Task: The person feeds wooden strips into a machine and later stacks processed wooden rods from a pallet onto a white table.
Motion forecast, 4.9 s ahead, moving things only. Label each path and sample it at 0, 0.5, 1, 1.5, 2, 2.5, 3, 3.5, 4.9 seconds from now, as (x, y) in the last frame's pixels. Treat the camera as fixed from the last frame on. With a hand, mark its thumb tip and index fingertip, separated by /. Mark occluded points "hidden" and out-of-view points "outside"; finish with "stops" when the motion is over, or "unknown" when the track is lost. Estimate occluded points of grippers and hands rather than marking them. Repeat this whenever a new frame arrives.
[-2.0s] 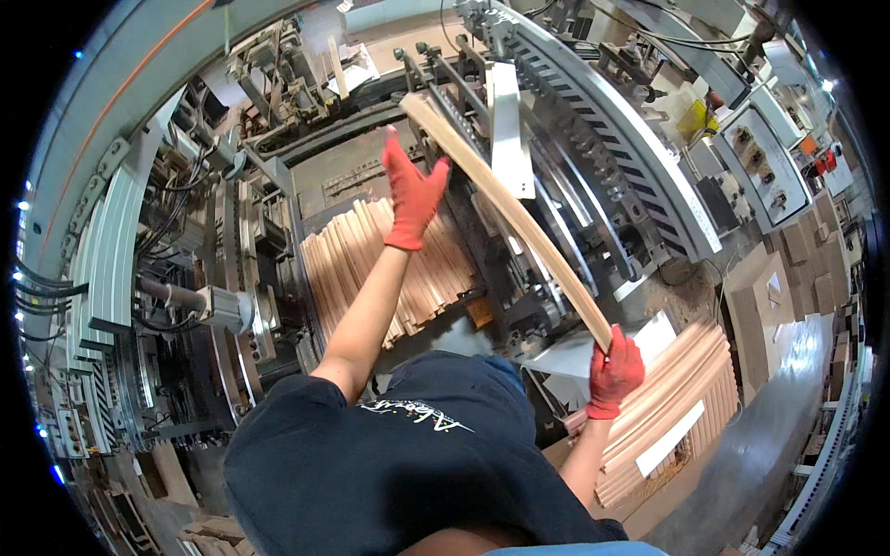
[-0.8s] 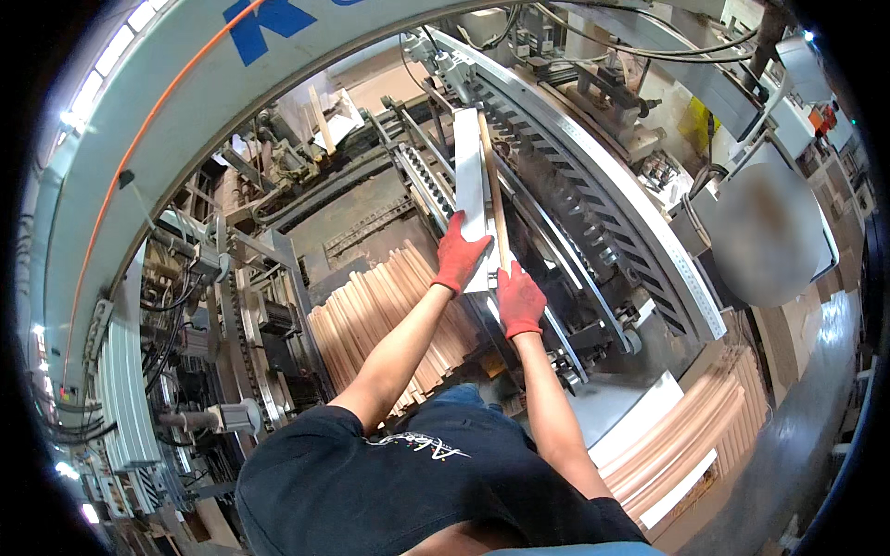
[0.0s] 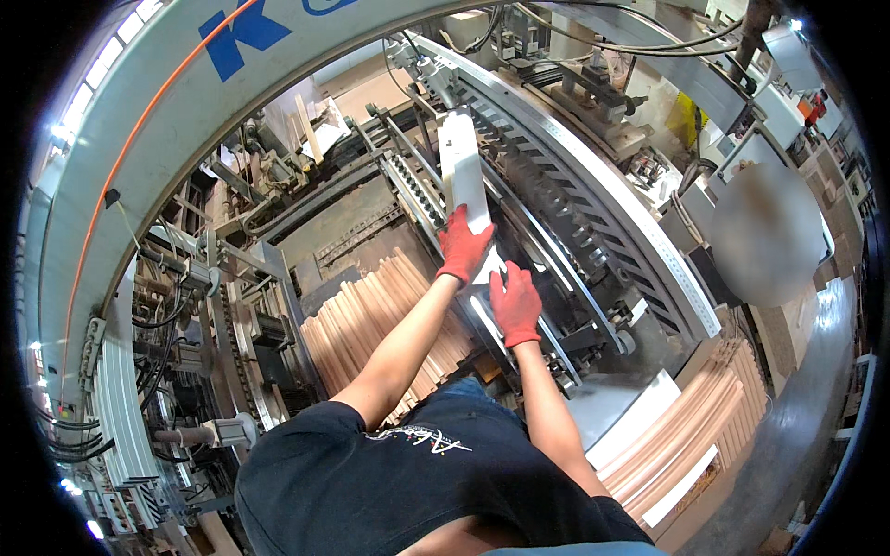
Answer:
long silver metal jig: (467, 189) (501, 189) (524, 174) (524, 175) (532, 192) (525, 183) stops
left hand: (491, 227)/(462, 205) (494, 196)/(476, 202) (522, 166)/(489, 175) (502, 152)/(475, 166) (498, 157)/(478, 169) (487, 155)/(483, 162) (472, 159)/(487, 175) (469, 159)/(484, 162) (470, 159)/(483, 173)
right hand: (494, 274)/(509, 265) (546, 249)/(558, 255) (577, 245)/(581, 250) (562, 245)/(570, 235) (566, 257)/(577, 251) (570, 257)/(578, 251) (573, 275)/(584, 264) (526, 305)/(530, 295) (528, 305)/(530, 298)

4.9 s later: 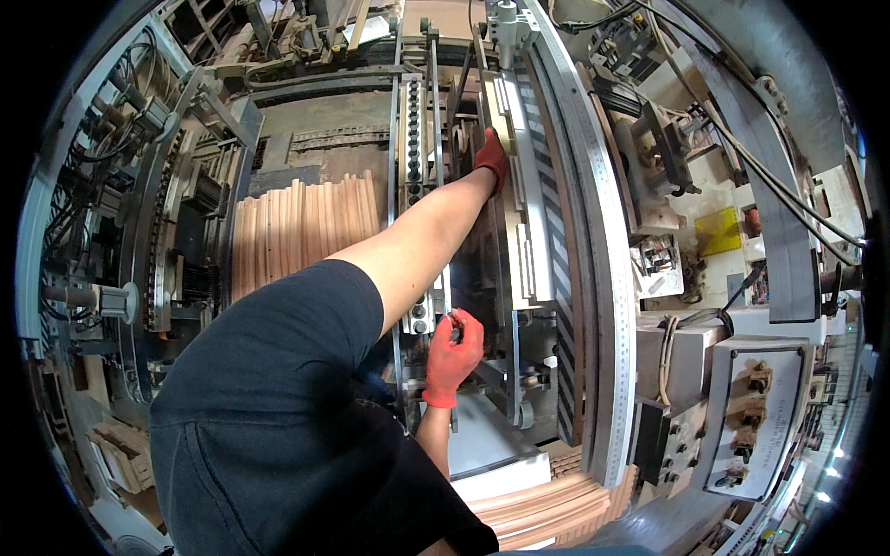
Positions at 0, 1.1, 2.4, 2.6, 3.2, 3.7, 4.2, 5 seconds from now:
long silver metal jig: (523, 188) (515, 181) (479, 175) (465, 171) (461, 168) (459, 181) (444, 189) (444, 189)
light wooden strip: hidden hidden hidden hidden (488, 189) (492, 242) (397, 181) (360, 201)
left hand: (483, 127)/(489, 148) (475, 117)/(485, 135) (485, 241)/(456, 185) (466, 238)/(444, 182) (457, 232)/(438, 179) (472, 263)/(452, 211) (396, 209)/(398, 187) (362, 176)/(385, 191)
right hand: (448, 320)/(454, 315) (444, 317)/(452, 312) (439, 297)/(432, 291) (427, 296)/(419, 289) (466, 263)/(479, 253) (464, 361)/(481, 350) (395, 345)/(412, 326) (394, 347)/(408, 336)

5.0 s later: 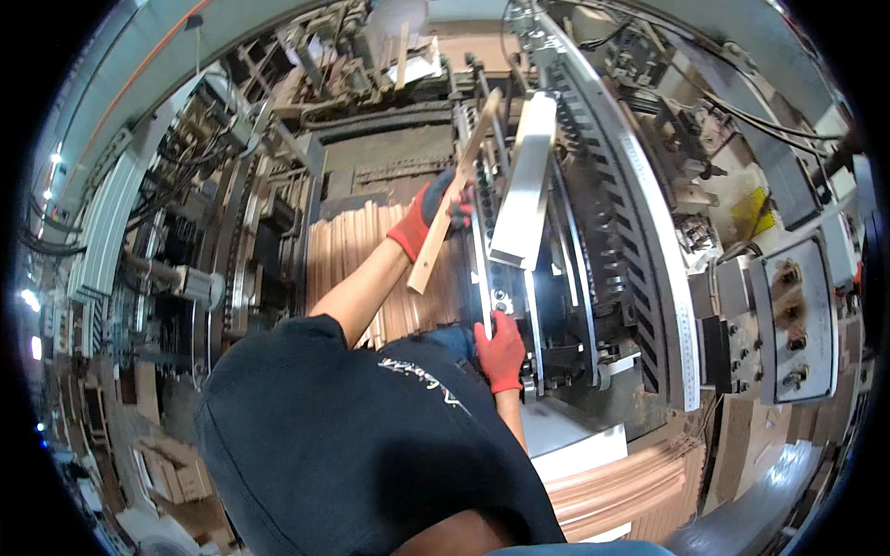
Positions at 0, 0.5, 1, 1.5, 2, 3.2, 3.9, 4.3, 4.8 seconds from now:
light wooden strip: (453, 192) (427, 195) (393, 215) (394, 205) (356, 276) hidden hidden hidden hidden
left hand: (455, 171)/(473, 185) (431, 162)/(460, 177) (397, 185)/(428, 200) (405, 216)/(403, 208) (368, 301)/(357, 296) (446, 219)/(422, 190) (511, 270)/(521, 240) (519, 280)/(533, 247) (539, 283)/(554, 253)
right hand: (481, 325)/(493, 315) (484, 327)/(498, 314) (489, 327)/(503, 313) (496, 331)/(509, 315) (509, 341)/(523, 330) (569, 448)/(579, 450) (536, 545)/(528, 543) (542, 543)/(526, 546) (558, 537)/(553, 544)

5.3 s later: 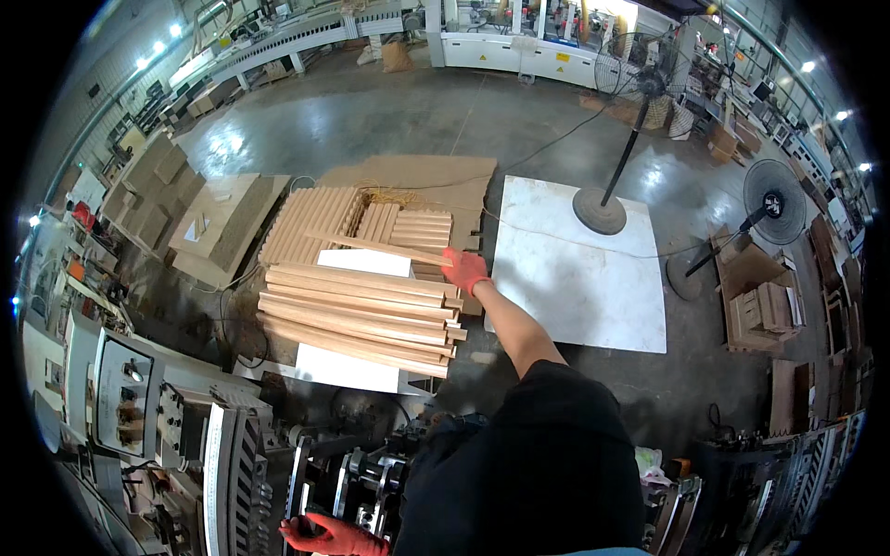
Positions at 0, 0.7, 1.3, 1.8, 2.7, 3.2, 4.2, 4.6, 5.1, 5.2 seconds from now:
light wooden strip: (381, 247) (307, 281) (244, 501) outside outside outside hidden hidden hidden hidden
left hand: (303, 516)/(277, 526) (329, 490)/(298, 507) (277, 530)/(273, 518) outside outside outside outside outside outside outside
right hand: (442, 269)/(446, 256) (457, 265)/(451, 256) (334, 405)/(312, 376) (377, 517)/(349, 518) (321, 541)/(306, 538) (320, 549)/(312, 547) (314, 532)/(328, 526) (272, 494)/(274, 492) (273, 503)/(274, 499) (270, 505)/(269, 501)

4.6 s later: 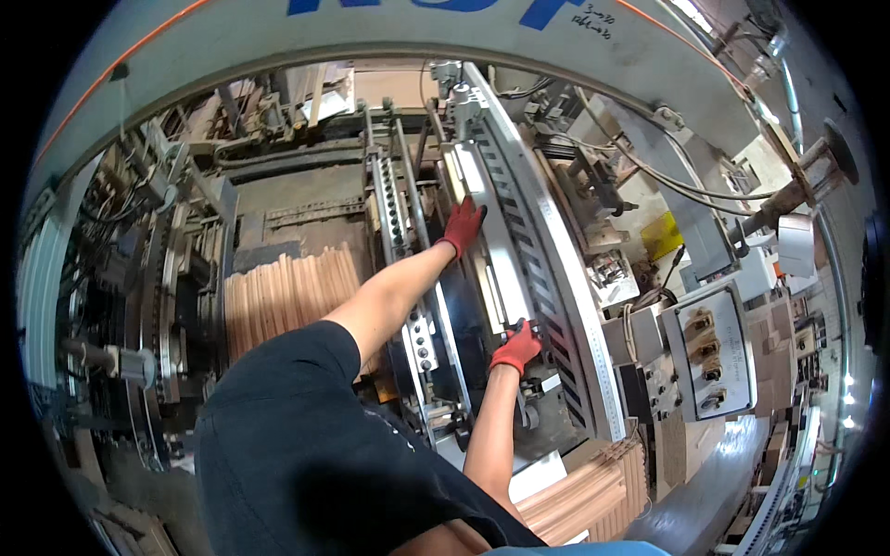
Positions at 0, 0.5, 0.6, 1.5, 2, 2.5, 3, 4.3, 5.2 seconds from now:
long silver metal jig: (489, 234) (501, 239) (504, 241) (497, 252) (492, 248) (503, 259) (498, 254) (506, 249) (495, 248)
left hand: (492, 221)/(478, 201) (508, 230)/(486, 208) (510, 232)/(489, 211) (471, 214)/(464, 213) (467, 211)/(477, 207) (472, 211)/(479, 211) (468, 212)/(477, 212) (482, 209)/(467, 218) (472, 204)/(467, 216)
right hand: (531, 324)/(529, 325) (526, 319)/(526, 320) (528, 318)/(531, 319) (519, 340)/(527, 334) (510, 342)/(525, 338) (511, 342)/(526, 339) (512, 338)/(526, 335) (450, 369)/(460, 359) (507, 330)/(519, 328)

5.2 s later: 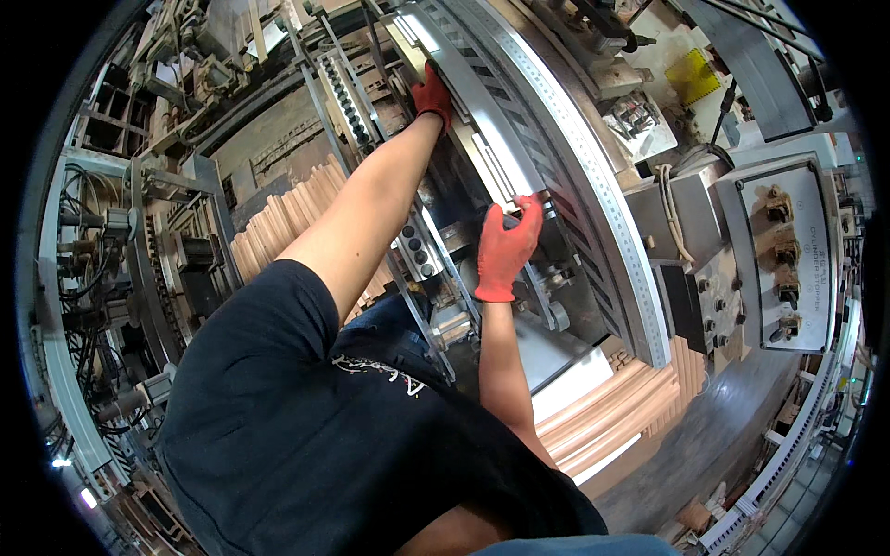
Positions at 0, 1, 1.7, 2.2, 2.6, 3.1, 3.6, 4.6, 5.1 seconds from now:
long silver metal jig: (470, 106) (485, 104) (484, 100) (478, 101) (487, 102) (488, 105) (479, 102) (411, 116) (398, 119)
left hand: (432, 65)/(437, 79) (450, 63)/(437, 80) (446, 63)/(438, 84) (441, 66)/(442, 82) (446, 69)/(447, 84) (458, 73)/(447, 87) (448, 67)/(442, 85) (416, 184)/(389, 147) (409, 195)/(383, 154)
right hand: (502, 207)/(519, 201) (520, 225)/(537, 212) (507, 223)/(523, 205) (451, 268)/(466, 252) (461, 270)/(471, 266) (464, 273)/(475, 271) (458, 263)/(471, 260) (416, 221)/(409, 225) (427, 176)/(443, 168)

